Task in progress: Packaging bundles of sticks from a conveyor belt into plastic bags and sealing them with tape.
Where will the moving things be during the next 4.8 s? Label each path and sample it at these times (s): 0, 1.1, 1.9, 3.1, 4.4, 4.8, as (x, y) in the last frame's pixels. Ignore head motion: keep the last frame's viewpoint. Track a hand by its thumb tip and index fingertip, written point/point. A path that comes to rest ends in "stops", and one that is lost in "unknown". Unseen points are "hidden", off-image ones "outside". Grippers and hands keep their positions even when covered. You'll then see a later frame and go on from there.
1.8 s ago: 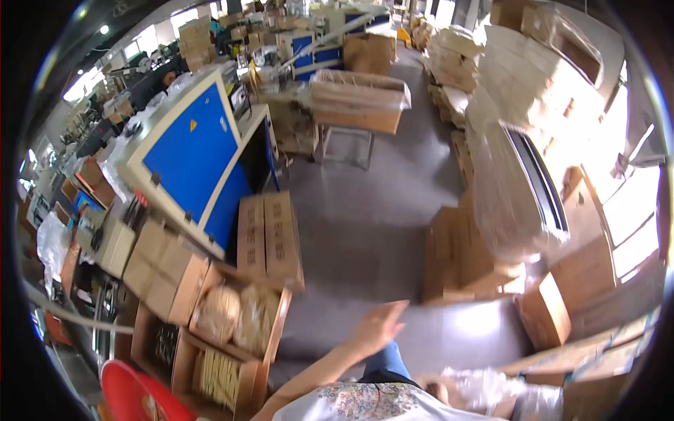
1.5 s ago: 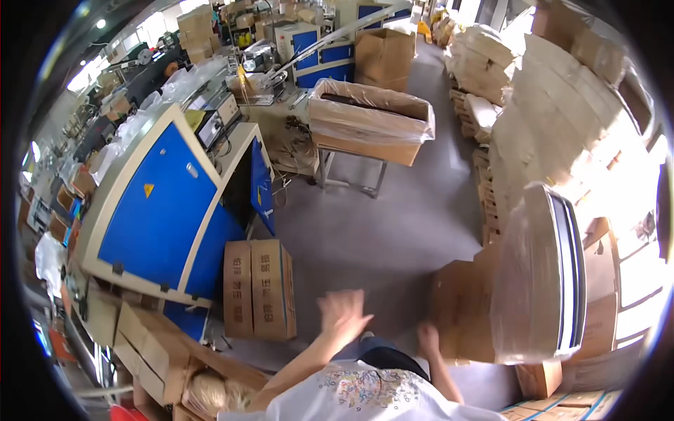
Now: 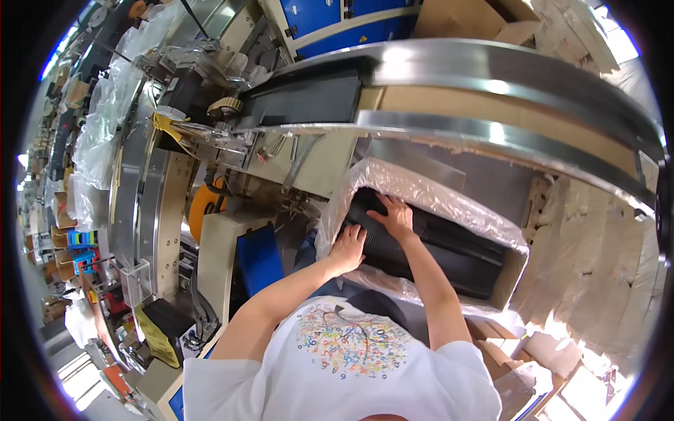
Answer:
plastic-lined cardboard box of black cutlery: (421, 240) (421, 240) (421, 240) (421, 240) (445, 237) (429, 224)
bundle of black plastic cutlery: (369, 213) (420, 112) hidden hidden hidden hidden
bundle of black plastic cutlery: hidden hidden (371, 204) (477, 108) hidden hidden
left hand: (361, 257)/(363, 231) (362, 92)/(389, 87) (317, 225)/(326, 218) (434, 122)/(430, 89) (380, 268)/(371, 258) (404, 278)/(402, 266)
right hand: (370, 214)/(381, 195) (385, 85)/(460, 48) (363, 207)/(376, 199) (468, 86)/(489, 54) (428, 177)/(426, 174) (397, 270)/(391, 253)

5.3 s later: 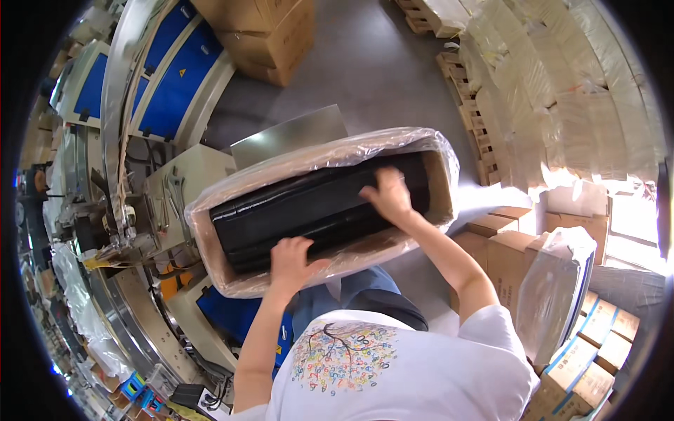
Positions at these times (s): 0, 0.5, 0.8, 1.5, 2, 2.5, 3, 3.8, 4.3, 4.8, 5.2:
bundle of black plastic cutlery: hidden hidden hidden (410, 180) (393, 200) (296, 264) (254, 241) (151, 74) (180, 58) hidden hidden
left hand: (326, 263)/(311, 245) (392, 218)/(393, 188) (386, 220)/(387, 190) (388, 216)/(386, 184) (387, 200)/(396, 202) (289, 253)/(306, 240) (240, 241)/(253, 229) (124, 92)/(131, 62) (93, 153)/(106, 120) (295, 221)/(291, 199) (356, 233)/(355, 203)
right hand: (365, 191)/(379, 173) (379, 168)/(407, 144) (377, 167)/(402, 143) (384, 166)/(402, 150) (396, 164)/(384, 166) (282, 231)/(272, 231) (260, 233)/(261, 209) (123, 82)/outside (145, 90)/(163, 16) (366, 141)/(371, 135) (344, 179)/(378, 155)

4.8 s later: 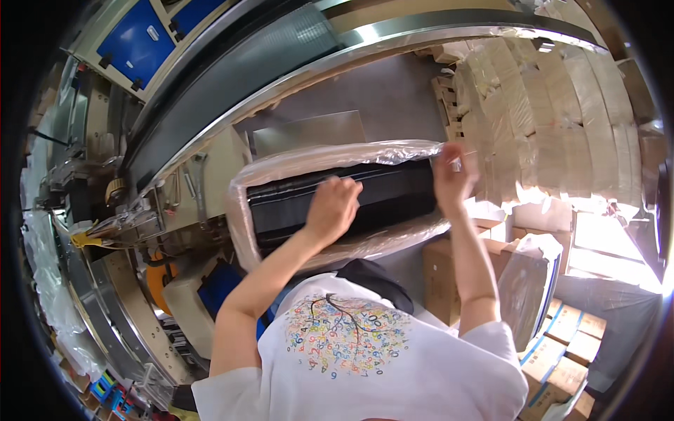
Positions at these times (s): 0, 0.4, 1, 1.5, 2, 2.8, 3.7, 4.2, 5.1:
bundle of black plastic cutlery: hidden hidden (393, 189) (437, 202) (430, 141) (406, 3) hidden hidden hidden
bundle of black plastic cutlery: hidden hidden hidden hidden hidden hidden hidden (353, 194) (375, 202)
left hand: (354, 206)/(359, 186) (377, 227)/(380, 201) (371, 225)/(370, 194) (395, 212)/(395, 212) (389, 128)/(413, 126) (341, 12)/outside (346, 237)/(343, 208) (339, 235)/(332, 204) (340, 195)/(345, 195)
right hand: (441, 151)/(444, 148) (371, 179)/(400, 163) (366, 177)/(384, 160) (444, 168)/(433, 179) (479, 102)/(470, 86) outside (338, 188)/(369, 166) (331, 185)/(356, 168) (399, 169)/(384, 176)

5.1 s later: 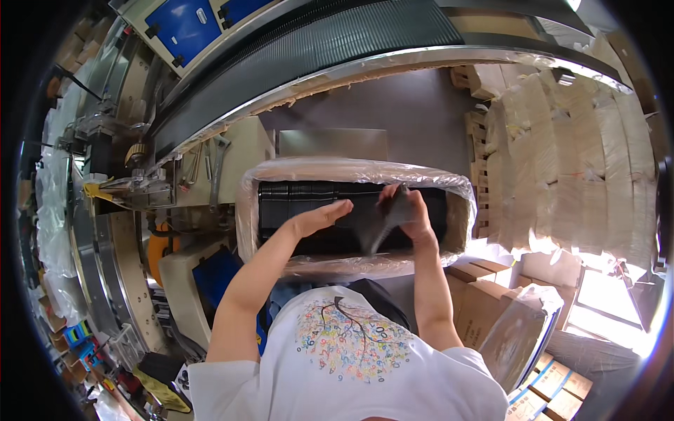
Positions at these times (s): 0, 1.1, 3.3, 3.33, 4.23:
bundle of black plastic cutlery: (380, 219) (490, 87) hidden hidden hidden
bundle of black plastic cutlery: hidden hidden (331, 209) (331, 208) (429, 197)
left hand: (347, 205)/(352, 207) (464, 79)/(482, 73) (303, 244)/(298, 214) (303, 244)/(298, 214) (398, 180)/(424, 172)
right hand: (408, 189)/(392, 194) (518, 93)/(531, 54) (303, 197)/(335, 185) (305, 197)/(332, 185) (480, 156)/(469, 145)

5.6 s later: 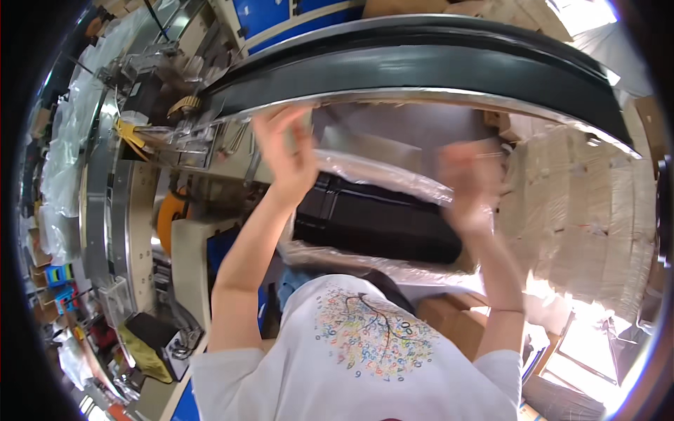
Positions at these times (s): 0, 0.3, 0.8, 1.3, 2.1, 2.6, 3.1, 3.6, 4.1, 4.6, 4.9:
plastic-lined cardboard box of black cutlery: (377, 221) (377, 221) (377, 221) (377, 221) (372, 227) (385, 238) (381, 220) (378, 227) (421, 230) stops
bundle of black plastic cutlery: hidden hidden hidden hidden (432, 213) (392, 180) (380, 235) (410, 243) (431, 239) (408, 201) (412, 205)
left hand: (320, 131)/(321, 116) (298, 222)/(282, 209) (314, 223)/(291, 207) (317, 224)/(294, 207) (340, 184)/(329, 173) (329, 263)/(317, 267) (432, 287)/(412, 288) (442, 281)/(442, 288) (412, 235)/(423, 221) (405, 207)/(417, 192) (407, 210)/(417, 199)
right hand: (450, 159)/(453, 153) (313, 195)/(349, 185) (336, 180)/(356, 179) (340, 181)/(353, 180) (449, 198)/(441, 197) (392, 155)/(380, 161) (357, 233)/(350, 235) (393, 229)/(388, 237) (441, 214)/(418, 203) (424, 193)/(426, 179) (421, 200)/(428, 185)

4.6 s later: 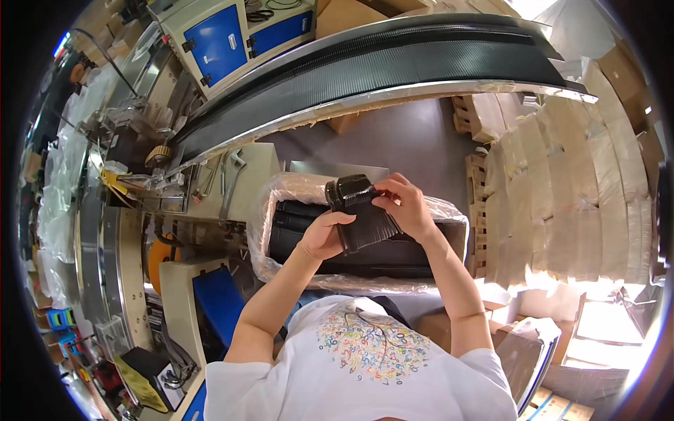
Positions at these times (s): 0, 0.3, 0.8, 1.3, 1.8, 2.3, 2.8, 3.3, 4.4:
bundle of black plastic cutlery: (361, 213) (367, 216) (390, 210) (374, 206) (362, 211) (461, 134) (575, 74) (563, 69) hidden
left hand: (356, 218)/(370, 202) (361, 221)/(373, 209) (385, 223)/(395, 205) (388, 221)/(409, 191) (377, 227)/(399, 197) (482, 166)/(482, 110) unknown
right hand: (378, 202)/(377, 188) (377, 210)/(383, 194) (400, 208)/(415, 176) (564, 58)/(575, 24) (541, 47)/(547, 40) (471, 148)/(481, 122) (567, 56)/(569, 56) (548, 48)/(548, 53) outside

